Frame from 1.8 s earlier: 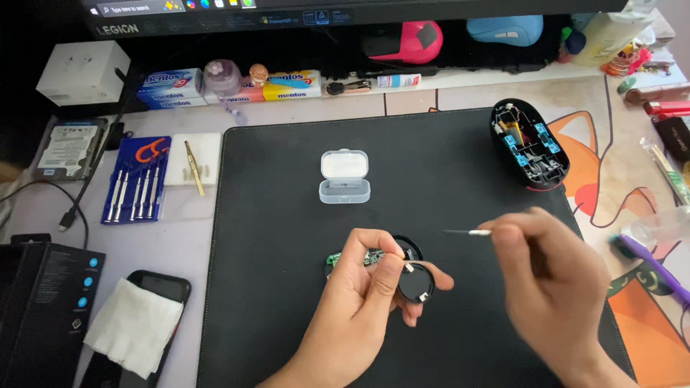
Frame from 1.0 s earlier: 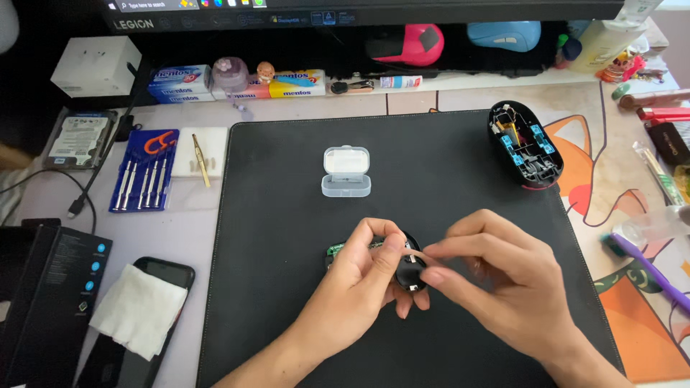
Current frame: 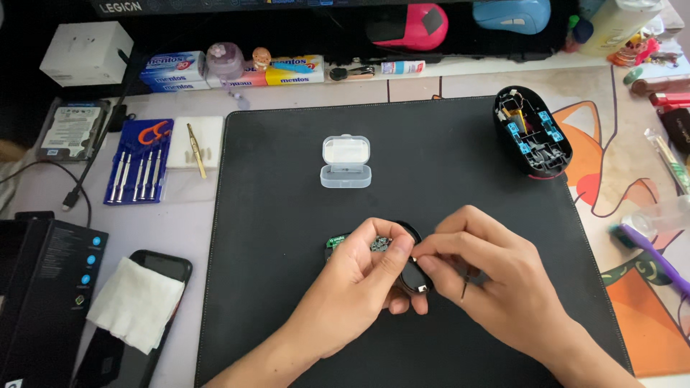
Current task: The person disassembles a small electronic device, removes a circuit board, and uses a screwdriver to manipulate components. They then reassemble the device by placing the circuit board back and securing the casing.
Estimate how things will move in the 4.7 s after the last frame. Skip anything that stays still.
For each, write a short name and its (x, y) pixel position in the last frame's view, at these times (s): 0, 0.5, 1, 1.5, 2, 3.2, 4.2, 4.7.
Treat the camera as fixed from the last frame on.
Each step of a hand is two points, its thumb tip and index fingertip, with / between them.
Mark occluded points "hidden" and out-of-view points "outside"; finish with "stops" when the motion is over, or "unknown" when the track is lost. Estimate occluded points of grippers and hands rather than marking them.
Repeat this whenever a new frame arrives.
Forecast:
round black cover with metal contacts: (416, 275) (408, 252) (407, 258) (412, 254) (411, 252) (419, 244) (439, 208) (450, 203)
small silver precision screwdriver: (466, 280) (482, 277) (481, 286) (488, 282) (489, 280) (470, 284) (482, 218) hidden
left hand: (411, 238)/(413, 254) (393, 226)/(399, 235) (400, 234)/(404, 238) (403, 239)/(411, 234) (396, 230)/(420, 232) (399, 241)/(408, 203) (379, 278)/(383, 221) (346, 225)/(386, 190)
right hand: (426, 259)/(422, 257) (421, 279)/(416, 225) (423, 271)/(405, 238) (430, 263)/(410, 233) (431, 261)/(410, 231) (417, 264)/(421, 225) (440, 233)/(444, 187) (446, 220)/(454, 201)

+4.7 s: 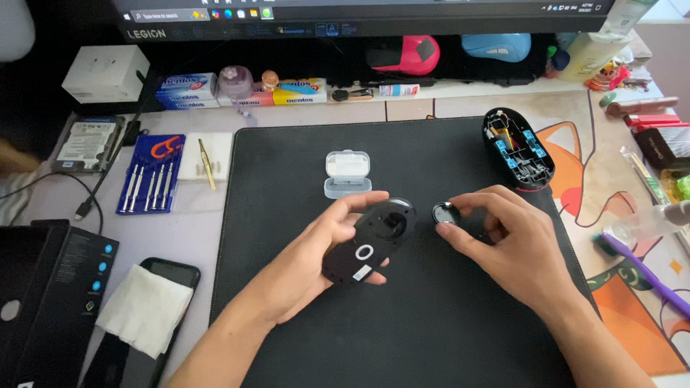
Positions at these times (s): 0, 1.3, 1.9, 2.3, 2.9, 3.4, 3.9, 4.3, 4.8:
round black cover with metal contacts: (445, 213) (418, 261) (434, 258) (426, 262) (414, 250) (414, 245) (415, 262) (409, 263) (424, 260)
black mouse base with green circuit board: (369, 241) (376, 253) (382, 257) (379, 250) (373, 241) (369, 235) (386, 266) (381, 266) (371, 250)
small silver precision screwdriver: hidden hidden hidden hidden (494, 276) (492, 278) (501, 273) (493, 273) (511, 295)
left hand: (352, 231)/(387, 200) (393, 244)/(396, 222) (395, 258)/(403, 219) (408, 269)/(398, 219) (406, 265)/(384, 209) (405, 261)/(379, 204) (411, 280)/(425, 242) (406, 276)/(413, 239) (404, 266)/(404, 216)
right hand: (442, 229)/(450, 212) (435, 260)/(428, 256) (450, 246)/(442, 261) (441, 251)/(436, 261) (430, 257)/(427, 234) (429, 255)/(422, 237) (435, 254)/(421, 231) (426, 257)/(424, 249) (441, 269)/(448, 266)

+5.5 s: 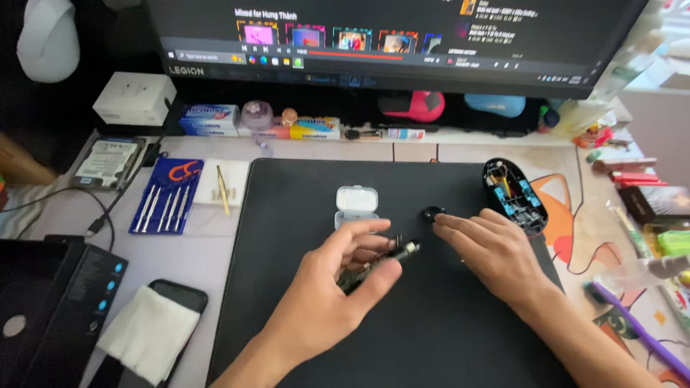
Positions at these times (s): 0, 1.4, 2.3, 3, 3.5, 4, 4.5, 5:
black mouse base with green circuit board: (377, 267) (371, 294) (361, 298) stops
small silver precision screwdriver: (464, 260) hidden hidden (440, 280) stops
thin wire with white connector: hidden hidden (364, 282) (454, 211) (432, 191) (428, 189) (414, 191) (431, 165)
left hand: (395, 266)/(392, 226) (382, 318)/(400, 254) (353, 287)/(361, 291) (362, 280)/(363, 287) stops
right hand: (456, 240)/(437, 227) (416, 288)/(407, 277) (380, 289)/(382, 292) (468, 219)/(472, 230) (439, 196)/(441, 209) (439, 193)/(440, 209) (422, 193)/(431, 210) (432, 235)/(444, 183)

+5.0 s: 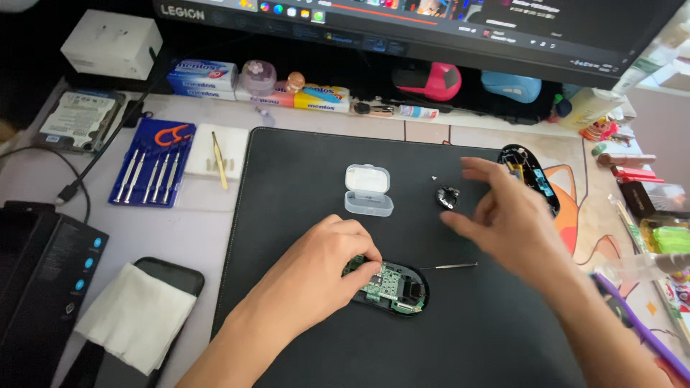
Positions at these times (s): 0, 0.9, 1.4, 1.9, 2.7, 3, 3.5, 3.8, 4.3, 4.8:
round black cover with metal contacts: (446, 198) (456, 199) (457, 164) stops
black mouse base with green circuit board: (383, 285) (389, 283) (388, 283) (388, 281) (418, 276) (409, 279) (409, 269) stops
small silver precision screwdriver: (453, 266) (453, 266) (453, 266) (453, 266) (476, 216) (487, 215) (462, 245) (458, 247) (451, 248) (451, 247)
left hand: (378, 265)/(375, 270) (382, 264)/(382, 269) (382, 265)/(382, 269) (389, 308)/(393, 255) (407, 270)/(413, 253) (407, 240)/(416, 252) (411, 255)/(428, 241) (407, 252)/(429, 244) (410, 250)/(429, 247) (410, 250)/(431, 254)
right hand: (450, 220)/(465, 166) (451, 202)/(468, 165) (452, 163)/(471, 141) (461, 180)/(480, 160) (461, 222)/(459, 215) (479, 218)/(471, 208) (446, 243)/(451, 244) (446, 241)/(447, 245) (440, 245)/(446, 245) (437, 245)/(448, 252)

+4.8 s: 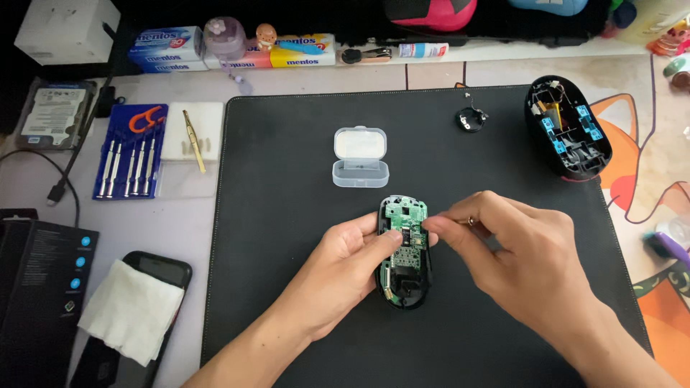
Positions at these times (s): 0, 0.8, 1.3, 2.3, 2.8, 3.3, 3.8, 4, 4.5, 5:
small silver precision screwdriver: (456, 222) (445, 215) (431, 215) (450, 200) (447, 195) (444, 195) (435, 203) (437, 200) (428, 208) (434, 200)
left hand: (404, 229)/(433, 230) (404, 229)/(435, 222) (401, 230)/(426, 207) (404, 232)/(425, 217) (405, 231)/(431, 223) (406, 232)/(433, 225) (409, 238)/(436, 232) (408, 240)/(433, 231) (407, 236)/(435, 234) (406, 234)/(432, 226)
right hand: (435, 222)/(449, 230) (429, 211)/(444, 205) (438, 214)/(439, 197) (458, 204)/(456, 159) (445, 197)/(460, 192) (438, 202)/(459, 193) (436, 199)/(442, 192) (442, 195)/(435, 185) (425, 202)/(439, 180) (449, 193)/(434, 173)

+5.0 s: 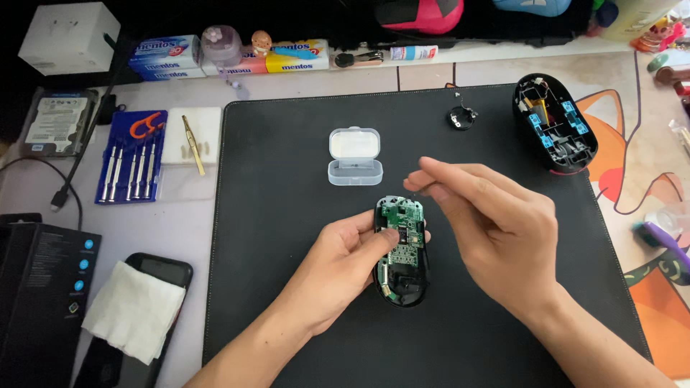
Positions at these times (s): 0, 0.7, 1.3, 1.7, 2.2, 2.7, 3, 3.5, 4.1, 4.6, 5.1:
black mouse base with green circuit board: (401, 251) (400, 245) (398, 243) (398, 244) (398, 243) (398, 244) (399, 244) (398, 243) (392, 238) (388, 234) (392, 220)
small silver precision screwdriver: (420, 192) (443, 236) (429, 238) (425, 234) (413, 237) (408, 223) (422, 218) (421, 222) (483, 198) (528, 180) (513, 199)
left hand: (398, 228)/(424, 220) (396, 225)/(416, 226) (393, 224)/(412, 219) (394, 226)/(413, 221) (395, 226)/(416, 217) (395, 227)/(417, 213) (393, 225)/(415, 215) (392, 218)/(416, 222) (378, 210)/(412, 206) (374, 202)/(411, 195) (398, 225)/(411, 191)
right hand: (436, 185)/(421, 166) (437, 249)/(456, 227) (419, 245)/(445, 237) (415, 242)/(456, 242) (421, 241)/(421, 238) (409, 234)/(404, 205) (438, 218)/(423, 173) (397, 253)/(396, 242) (471, 188)/(470, 190) (507, 175)/(484, 172) (476, 192)/(469, 182)

